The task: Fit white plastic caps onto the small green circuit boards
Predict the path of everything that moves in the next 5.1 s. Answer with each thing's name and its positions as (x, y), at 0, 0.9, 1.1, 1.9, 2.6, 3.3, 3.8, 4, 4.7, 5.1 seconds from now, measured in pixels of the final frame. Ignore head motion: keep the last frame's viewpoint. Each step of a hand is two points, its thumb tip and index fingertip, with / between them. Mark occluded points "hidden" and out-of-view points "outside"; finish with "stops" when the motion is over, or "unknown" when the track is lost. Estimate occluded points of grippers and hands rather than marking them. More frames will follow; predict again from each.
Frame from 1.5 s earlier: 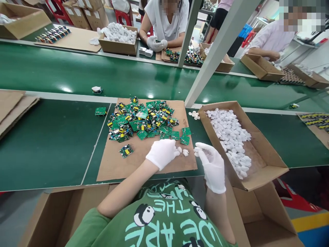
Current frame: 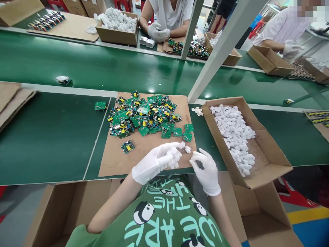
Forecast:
handful of white plastic caps: (174, 157) (177, 162) (178, 161) (174, 157) (177, 166) (173, 155) (173, 155) (173, 155) (173, 155) hidden
handful of white plastic caps: hidden hidden hidden hidden hidden hidden (241, 156) (243, 157) (255, 160) (253, 152)
left hand: (175, 154)/(181, 147) (182, 158)/(180, 157) (180, 155)/(180, 157) (171, 149)/(175, 147) (181, 162)/(181, 157) (168, 165)/(169, 164) (170, 164)/(170, 161) (172, 166)/(171, 162) (156, 157)/(161, 152) (182, 163)/(187, 147)
right hand: (194, 159)/(194, 157) (181, 160)/(183, 153) (184, 155)/(185, 151) (181, 162)/(178, 152) (180, 166)/(180, 161) (196, 147)/(194, 144) (240, 155)/(247, 150) (241, 159)/(247, 158) (255, 157)/(258, 157) (253, 155)/(265, 147)

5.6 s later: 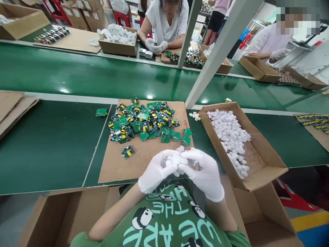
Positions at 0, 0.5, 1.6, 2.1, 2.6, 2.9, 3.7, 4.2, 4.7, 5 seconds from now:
handful of white plastic caps: (176, 161) (167, 158) (157, 158) (158, 160) (160, 161) (164, 162) (148, 156) (159, 159) (163, 162) (166, 161)
left hand: (179, 164)/(181, 158) (161, 151)/(164, 149) (151, 152)/(155, 149) (158, 157)/(159, 150) (164, 164)/(160, 153) (165, 165)/(163, 153) (153, 155)/(151, 148) (155, 158)/(159, 149) (161, 158)/(165, 152) (164, 159)/(168, 156)
right hand: (181, 163)/(182, 157) (181, 154)/(184, 150) (168, 168)/(173, 166) (172, 156)/(171, 153) (179, 151)/(175, 146) (167, 158)/(165, 149) (172, 147)/(171, 144) (171, 151)/(166, 147) (169, 157)/(167, 154) (169, 163)/(164, 155)

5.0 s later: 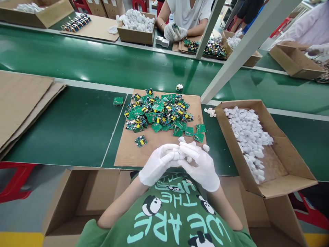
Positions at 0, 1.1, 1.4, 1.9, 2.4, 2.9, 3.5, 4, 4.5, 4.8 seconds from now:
handful of white plastic caps: (178, 154) (165, 147) (167, 151) (173, 149) (176, 150) stops
handful of white plastic caps: hidden hidden hidden hidden hidden hidden (255, 164) (257, 164) (262, 159) (285, 152)
left hand: (178, 152)/(181, 149) (163, 145)/(163, 136) (173, 154)/(169, 143) (166, 148)/(162, 144) (158, 147)/(157, 143) (159, 146)/(159, 142) (158, 145)/(157, 139) (160, 147)/(158, 140) (159, 148)/(157, 140) (170, 149)/(167, 142)
right hand: (181, 157)/(178, 148) (171, 146)/(170, 145) (170, 152)/(170, 145) (182, 142)/(180, 140) (164, 159)/(166, 157) (264, 160)/(263, 155) (248, 167)/(253, 160) (245, 160)/(253, 163) (259, 157)/(258, 154) (282, 149)/(278, 144)

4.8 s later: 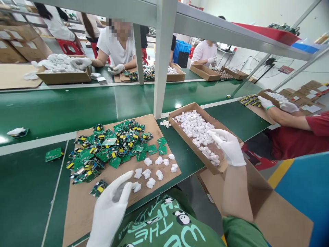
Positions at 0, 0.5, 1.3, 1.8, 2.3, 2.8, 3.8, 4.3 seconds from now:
handful of white plastic caps: (214, 135) (135, 181) (83, 210) (105, 203) (90, 212) (100, 206) (107, 197) (121, 189)
left hand: (131, 181)/(130, 173) (133, 175)/(140, 179) (85, 205)/(91, 195) (111, 193)/(114, 185) (88, 201)/(97, 191) (104, 201)/(108, 179) (99, 192)/(102, 175) (102, 191)/(97, 181)
right hand: (211, 135)/(210, 131) (141, 180)/(130, 175) (130, 175)/(124, 170) (118, 196)/(102, 194) (121, 187)/(116, 183) (113, 198)/(101, 202) (119, 188)/(110, 185) (132, 174)/(130, 170)

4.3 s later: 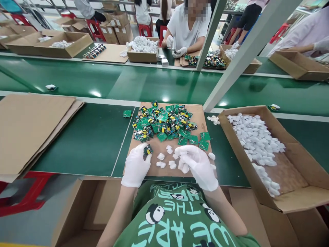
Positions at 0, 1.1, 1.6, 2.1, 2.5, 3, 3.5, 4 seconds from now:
green circuit board with yellow transformer: (148, 151) (171, 158) (176, 161) (174, 160) (176, 164) (179, 168) (182, 173) (184, 180)
white plastic cap: hidden (183, 159) (186, 161) (178, 163) (174, 167) (177, 171) (177, 174) (177, 180)
left hand: (149, 153)/(147, 145) (167, 159)/(171, 149) (173, 159)/(179, 150) (176, 160)/(182, 154) (176, 162)/(185, 161) (183, 162)/(188, 167) (189, 177)/(195, 175) (179, 170)/(189, 180)
right hand: (180, 154)/(178, 149) (185, 162)/(183, 158) (189, 163)/(188, 158) (182, 170)/(177, 168) (178, 170)/(174, 167) (181, 185)/(180, 171) (179, 187)/(175, 172) (179, 190)/(174, 175)

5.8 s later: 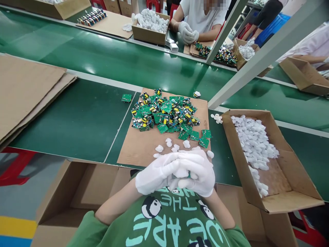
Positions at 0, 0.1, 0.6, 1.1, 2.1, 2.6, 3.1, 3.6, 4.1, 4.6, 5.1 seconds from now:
green circuit board with yellow transformer: hidden hidden (199, 101) (200, 94) (208, 86) stops
green circuit board with yellow transformer: hidden hidden hidden hidden (154, 133) (172, 149) (176, 152) (185, 154) (183, 156) (182, 171) (188, 175)
white plastic cap: (181, 172) (181, 170) (191, 126) (201, 86) (209, 83) stops
white plastic cap: hidden hidden hidden hidden hidden (199, 150) (199, 154) (200, 158) (193, 156) (183, 163) (184, 166)
left hand: (180, 160)/(192, 161) (180, 158)/(193, 164) (182, 162)/(188, 161) (164, 131)/(160, 116) (154, 129)/(156, 120) (173, 148)/(176, 141) (174, 146)/(179, 142) (186, 161)/(187, 142) (186, 160)/(189, 147) (183, 158)/(189, 160) (189, 165)/(195, 162)
right hand: (179, 185)/(173, 165) (182, 184)/(176, 165) (169, 177)/(168, 154) (193, 96)/(190, 97) (192, 141)/(186, 135) (198, 150)/(193, 139) (203, 150)/(193, 145) (202, 155)/(200, 153) (192, 158)/(189, 147) (178, 169)/(176, 161) (190, 186)/(185, 166)

